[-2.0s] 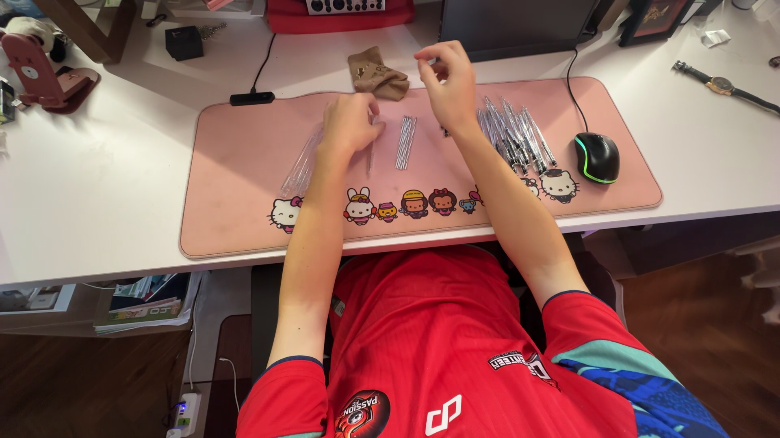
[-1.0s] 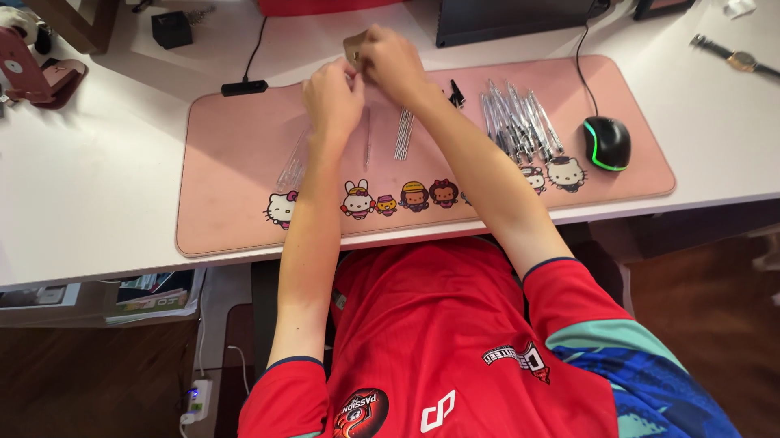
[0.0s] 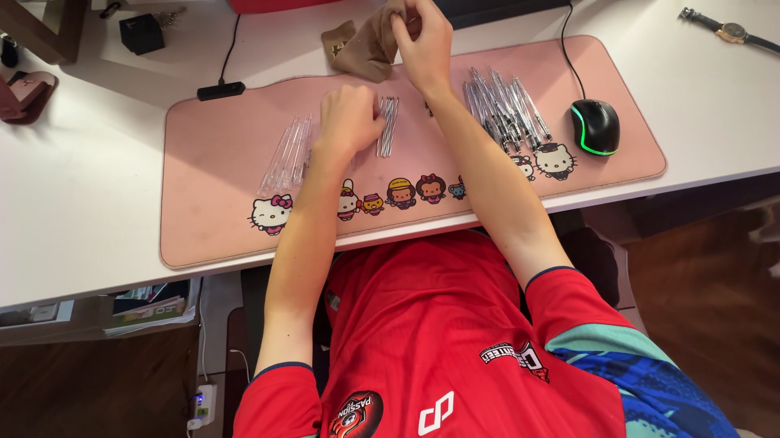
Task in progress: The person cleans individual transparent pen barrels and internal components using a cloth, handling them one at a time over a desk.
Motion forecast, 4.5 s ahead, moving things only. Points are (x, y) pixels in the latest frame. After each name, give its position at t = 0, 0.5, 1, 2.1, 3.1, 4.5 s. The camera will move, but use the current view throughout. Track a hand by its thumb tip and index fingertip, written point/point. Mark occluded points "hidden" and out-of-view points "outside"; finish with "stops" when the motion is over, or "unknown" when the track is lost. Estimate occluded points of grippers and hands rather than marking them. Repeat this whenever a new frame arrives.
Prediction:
thin white ink refill: hidden hidden hidden (364, 80) (365, 15) (372, 29)
left hand: (371, 116)/(373, 118) (378, 119)/(372, 114) (382, 112)/(372, 112) (361, 50)/(358, 59) (362, 60)/(356, 70) (364, 56)/(364, 69)
right hand: (399, 17)/(398, 19) (394, 18)/(396, 20) (396, 19)/(398, 23) (357, 43)/(354, 47) (361, 31)/(360, 42) (374, 17)/(375, 34)

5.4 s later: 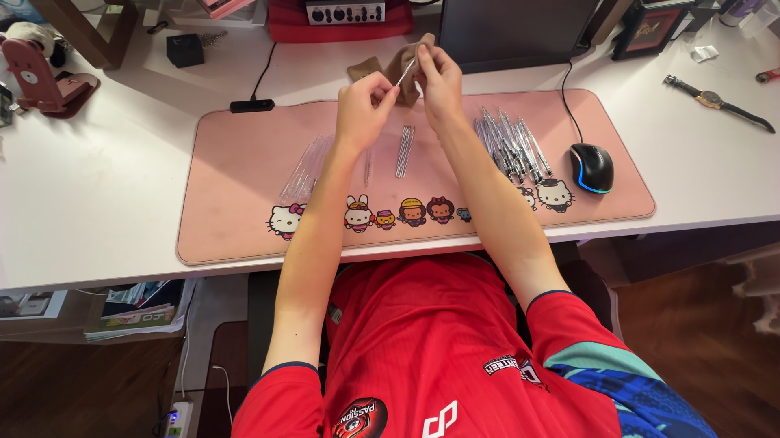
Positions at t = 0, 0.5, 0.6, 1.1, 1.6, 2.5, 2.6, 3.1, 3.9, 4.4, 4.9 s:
brown cleaning cloth: (406, 75) (406, 72) (395, 80) (398, 82) (401, 82) (406, 84) (406, 84) (406, 86) (394, 85) stops
thin white ink refill: (406, 72) (381, 39) (391, 44) (400, 64) (401, 65) (398, 84) (398, 84) (397, 89) (370, 74) (382, 78) (395, 71)
left hand: (396, 89)/(391, 100) (373, 68)/(375, 80) (381, 73)/(381, 86) (391, 84)/(385, 96) (393, 87)/(387, 99) (384, 96)/(408, 86) (384, 97)/(409, 84) (397, 96)/(409, 83) (380, 73)/(375, 69) (383, 78)/(383, 82) (388, 87)/(382, 84)
right hand: (420, 47)/(417, 59) (415, 48)/(411, 56) (397, 56)/(395, 68) (399, 58)/(395, 65) (402, 56)/(406, 74) (403, 55)/(411, 80) (403, 55)/(411, 80) (406, 58)/(409, 78) (397, 61)/(395, 71) (386, 68)/(390, 87) (394, 63)/(396, 78)

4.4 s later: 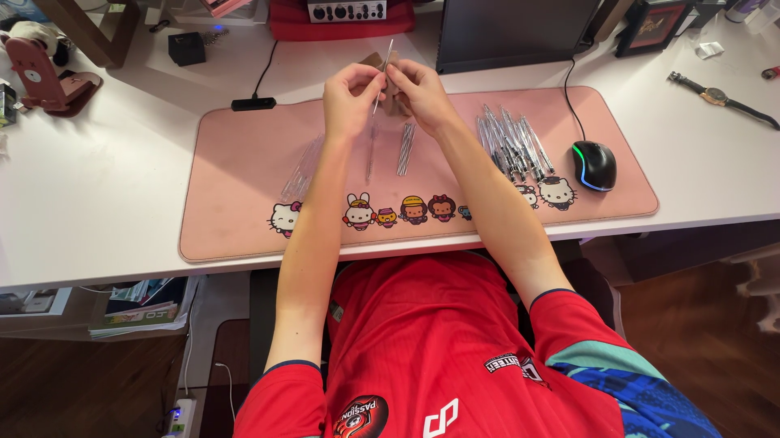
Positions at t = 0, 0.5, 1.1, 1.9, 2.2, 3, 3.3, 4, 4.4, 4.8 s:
brown cleaning cloth: (394, 90) (398, 88) (399, 91) (397, 90) (398, 90) (398, 91) (399, 77) stops
thin white ink refill: (383, 75) (395, 68) (398, 56) (396, 56) (397, 60) (394, 61) (400, 76) stops
left hand: (384, 76)/(384, 79) (389, 84)/(383, 82) (391, 88)/(389, 94) (390, 85)/(387, 92) (391, 90)/(388, 94) (389, 89)/(387, 93) (394, 101)/(392, 104) stops
right hand: (386, 66)/(391, 85) (395, 61)/(397, 76) (394, 61)/(400, 79) (391, 63)/(393, 78) (395, 57)/(397, 76) (391, 62)/(395, 80) (407, 49)/(401, 64) (411, 48)/(410, 61) stops

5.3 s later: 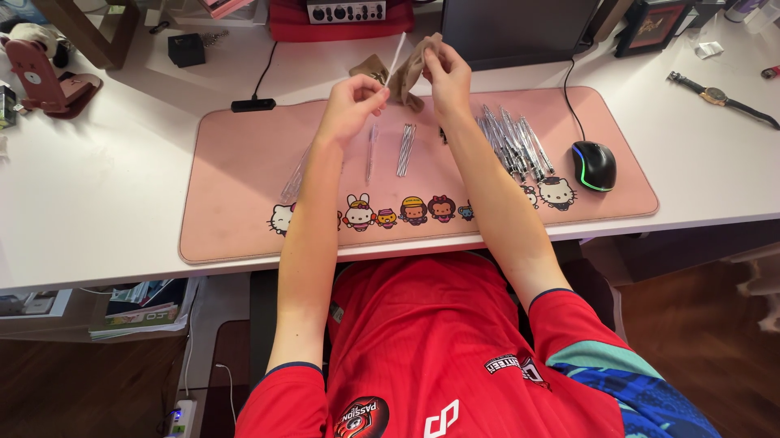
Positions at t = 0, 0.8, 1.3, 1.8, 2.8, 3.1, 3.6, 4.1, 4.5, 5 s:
brown cleaning cloth: (409, 73) (389, 89) (403, 87) stops
thin white ink refill: (395, 60) (378, 45) (400, 67) (427, 62) (429, 58) (428, 58) (425, 56) (423, 57) (414, 61) (390, 80)
transparent pen barrel: (370, 153) (370, 153) (370, 153) (370, 153) (373, 124) stops
left hand: (389, 92)/(384, 95) (377, 79)/(374, 83) (390, 94)/(389, 97) (378, 124)/(376, 120) (387, 86)/(385, 83) (386, 84)/(387, 80) (392, 92)/(399, 86) (395, 94)/(401, 90) (393, 93)/(401, 91) (384, 87)/(391, 81)
right hand: (428, 50)/(422, 42) (396, 100)/(388, 91) (400, 54)/(400, 62) (440, 48)/(430, 50) (441, 44)/(447, 34) (439, 43)/(442, 34) (437, 41)/(444, 22) (434, 42)/(443, 23) (421, 47)/(428, 27) (394, 64)/(395, 49)

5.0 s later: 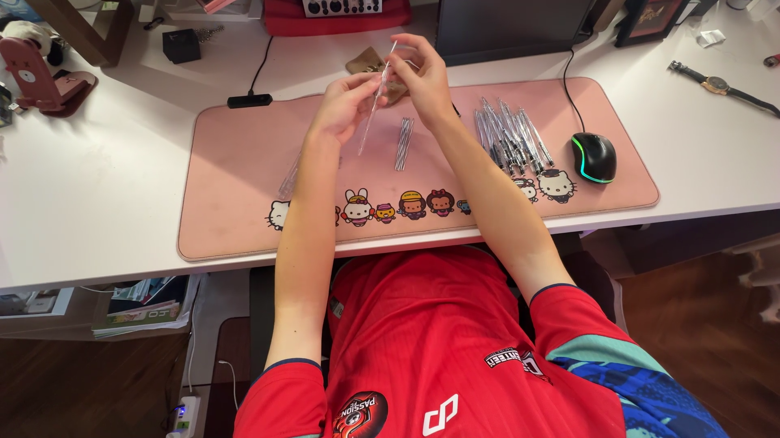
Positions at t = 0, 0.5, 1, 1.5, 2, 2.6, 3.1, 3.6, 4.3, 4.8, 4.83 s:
brown cleaning cloth: (392, 88) (392, 88) (392, 88) (392, 88) (392, 88) (392, 88) (392, 88) (392, 88) (392, 88) (373, 63) (374, 62)
thin white ink refill: (385, 73) (376, 89) (371, 97) (367, 124) (362, 140) stops
transparent pen barrel: (370, 118) (370, 114) (367, 112) (366, 129) (362, 141) stops
small black pen cap: hidden hidden hidden hidden hidden hidden hidden (431, 53) (377, 60) (360, 52) (362, 51)
left hand: (381, 81)/(387, 75) (376, 75)/(383, 70) (372, 73)/(379, 69) (375, 93)/(372, 91) (364, 114)/(366, 109) (365, 112)/(364, 106) (372, 98)/(363, 101) (370, 78)/(369, 84) (369, 72)/(372, 77) (361, 68)/(369, 76) (363, 68)/(370, 76)
right hand: (389, 57)/(390, 42) (385, 60)/(380, 55) (381, 64)/(373, 64) (412, 57)/(413, 62) (457, 93)/(461, 91) (457, 89)/(458, 90) (456, 86)/(457, 80) (433, 58)/(426, 56) (389, 65)/(383, 52) (399, 60)/(397, 62) (401, 56)/(399, 58)

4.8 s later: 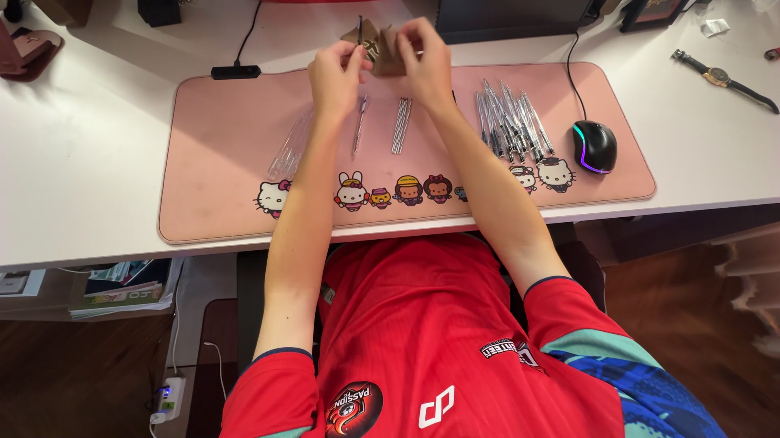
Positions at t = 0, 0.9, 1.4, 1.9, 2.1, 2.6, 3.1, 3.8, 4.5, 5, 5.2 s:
small black pen cap: (361, 32) (375, 48) (375, 48) (373, 45) (377, 44) (373, 45) (371, 42) (371, 42) (365, 36) (354, 28) hidden
left hand: (361, 50)/(368, 59) (376, 56)/(376, 61) (375, 54)/(373, 57) (363, 41)/(366, 34) (369, 40)/(371, 33) (367, 40)/(369, 40) (365, 37)/(366, 40) (367, 37)/(367, 42) (365, 30)/(363, 34) (364, 35)/(365, 43) (382, 49)/(380, 61)
right hand: (402, 39)/(400, 41) (383, 39)/(384, 52) (386, 36)/(385, 45) (384, 45)/(388, 65) (386, 42)/(386, 54) (385, 47)/(388, 66) (380, 41)/(388, 52) (383, 39)/(386, 48) (389, 40)/(387, 47) (396, 32)/(391, 38) (390, 34)/(386, 40)

